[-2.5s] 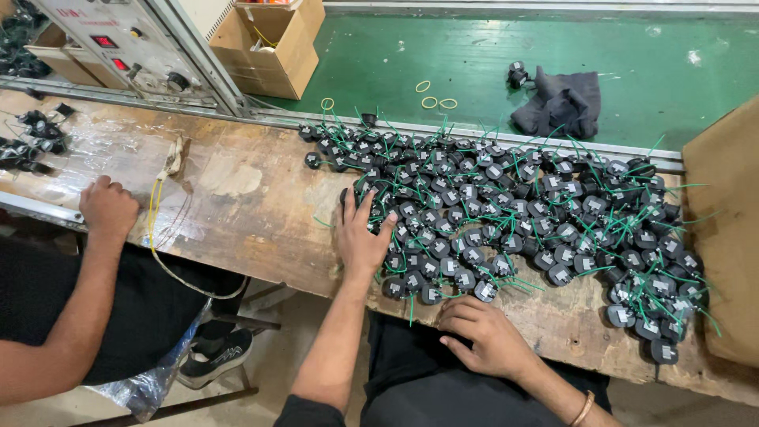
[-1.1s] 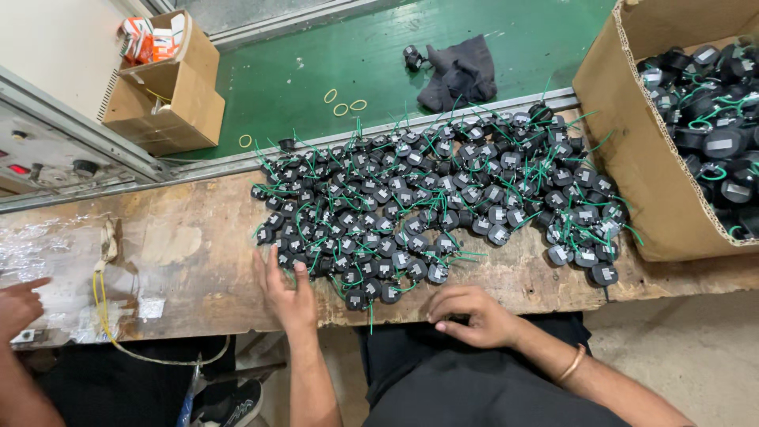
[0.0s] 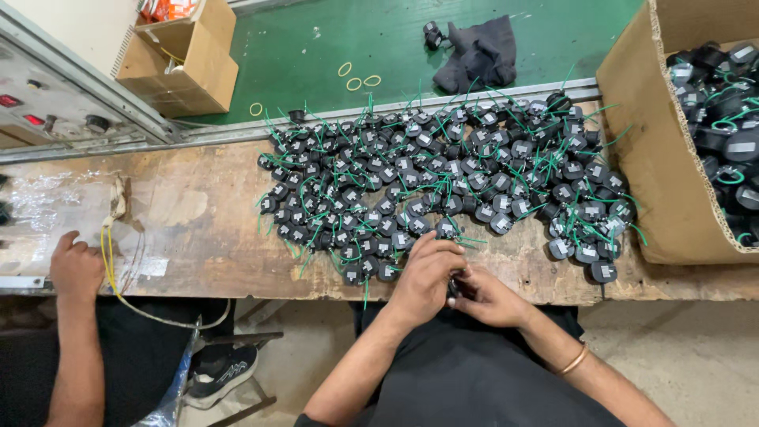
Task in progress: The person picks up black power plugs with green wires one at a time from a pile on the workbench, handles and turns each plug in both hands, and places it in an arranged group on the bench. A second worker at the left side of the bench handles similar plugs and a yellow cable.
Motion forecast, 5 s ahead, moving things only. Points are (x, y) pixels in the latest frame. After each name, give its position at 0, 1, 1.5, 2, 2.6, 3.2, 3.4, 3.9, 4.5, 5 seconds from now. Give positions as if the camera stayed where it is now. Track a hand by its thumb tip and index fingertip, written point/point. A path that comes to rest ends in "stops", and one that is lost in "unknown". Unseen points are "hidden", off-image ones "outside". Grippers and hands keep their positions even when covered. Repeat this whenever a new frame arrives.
black plug with green wire: (454, 286) (454, 287) (456, 279) (459, 278) (468, 277) (476, 279) (480, 266) (471, 279) (479, 295) (491, 287)
left hand: (449, 269)/(458, 264) (385, 197)/(391, 183) (380, 200)/(385, 192) (453, 265)/(456, 257) (415, 228)/(402, 219) (407, 217)/(402, 211) (416, 230)/(417, 226) (461, 281)/(450, 271) (412, 195)/(409, 181) (460, 251)/(464, 243)
right hand: (449, 304)/(438, 271) (441, 293)/(436, 271) (438, 287)/(435, 265) (440, 291)/(442, 269) (449, 292)/(448, 263) (457, 282)/(451, 271) (457, 284)/(457, 253) (446, 296)/(451, 270) (447, 302)/(464, 287) (461, 295)/(458, 255)

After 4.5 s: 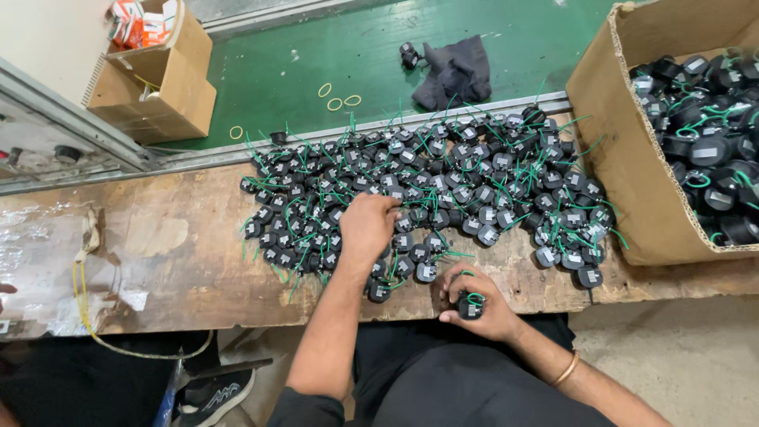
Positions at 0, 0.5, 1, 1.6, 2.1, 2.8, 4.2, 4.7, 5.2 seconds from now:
black plug with green wire: (471, 307) (482, 298) (473, 307) (479, 302) (481, 304) (486, 301) (505, 274) (503, 271) (508, 268)
black plug with green wire: hidden (463, 286) (453, 293) (456, 294) (457, 295) (463, 294) (493, 257) (488, 259) (496, 253)
black plug with green wire: hidden hidden hidden hidden hidden (348, 209) (471, 276) (469, 276) (477, 270)
left hand: (398, 210)/(395, 197) (450, 265)/(453, 257) (456, 285)/(443, 278) (367, 214)/(357, 196) (353, 217)/(349, 204) (346, 210)/(343, 203) (441, 256)/(443, 241) (332, 199)/(330, 193) (335, 199)/(333, 194)
right hand: (440, 317)/(456, 300) (454, 308)/(448, 268) (441, 309)/(445, 282) (447, 311)/(442, 288) (448, 312)/(443, 289) (456, 308)/(450, 285) (485, 275)/(482, 245) (484, 274)/(474, 244) (492, 267)/(481, 237)

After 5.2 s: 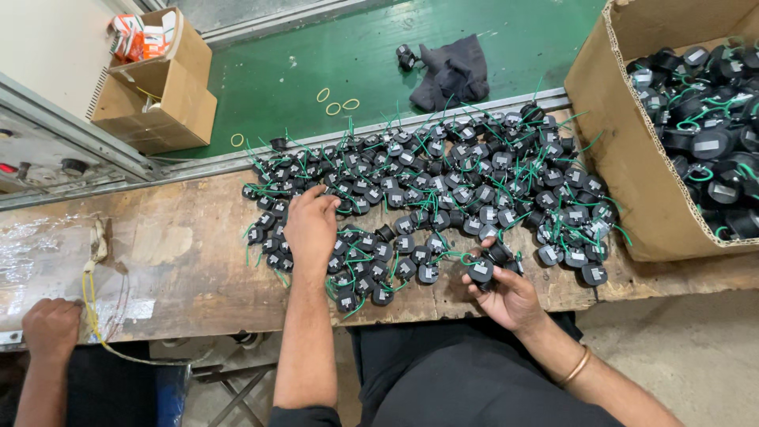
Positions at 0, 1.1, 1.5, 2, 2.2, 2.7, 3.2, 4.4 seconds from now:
black plug with green wire: (512, 267) (515, 267) (505, 276) (508, 273) (510, 274) (511, 279) (506, 281) (494, 283)
black plug with green wire: (480, 270) (482, 268) (470, 258) (476, 252) (476, 251) (478, 256) (467, 267) (480, 264)
black plug with green wire: hidden hidden (459, 276) (468, 273) (469, 271) (471, 277) (470, 292) hidden
black plug with green wire: (428, 273) (428, 273) hidden hidden hidden hidden (428, 278) (469, 280)
left hand: (337, 203)/(335, 198) (401, 237)/(400, 235) (453, 253)/(458, 250) (454, 263)/(456, 258) (462, 268)/(459, 259) (458, 263)/(445, 251) (426, 270)/(429, 257) (464, 282)/(464, 270)
right hand: (496, 267)/(484, 237) (498, 267)/(485, 237) (481, 282)/(480, 242) (480, 280)/(485, 239) (479, 279)/(489, 238) (484, 280)/(493, 243) (486, 283)/(482, 250) (471, 290)/(463, 242)

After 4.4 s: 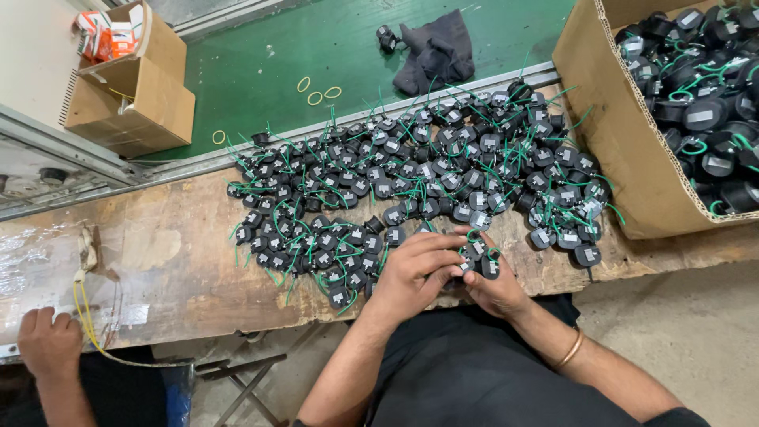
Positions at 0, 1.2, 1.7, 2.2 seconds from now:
black plug with green wire: (490, 267) (615, 286) hidden hidden
left hand: (458, 269)/(457, 258) (431, 272)/(435, 253) (426, 270)/(435, 259) (428, 261)/(431, 256)
right hand: (466, 276)/(457, 228) (565, 293)/(584, 228) (693, 175)/(724, 130) (607, 225)/(642, 186)

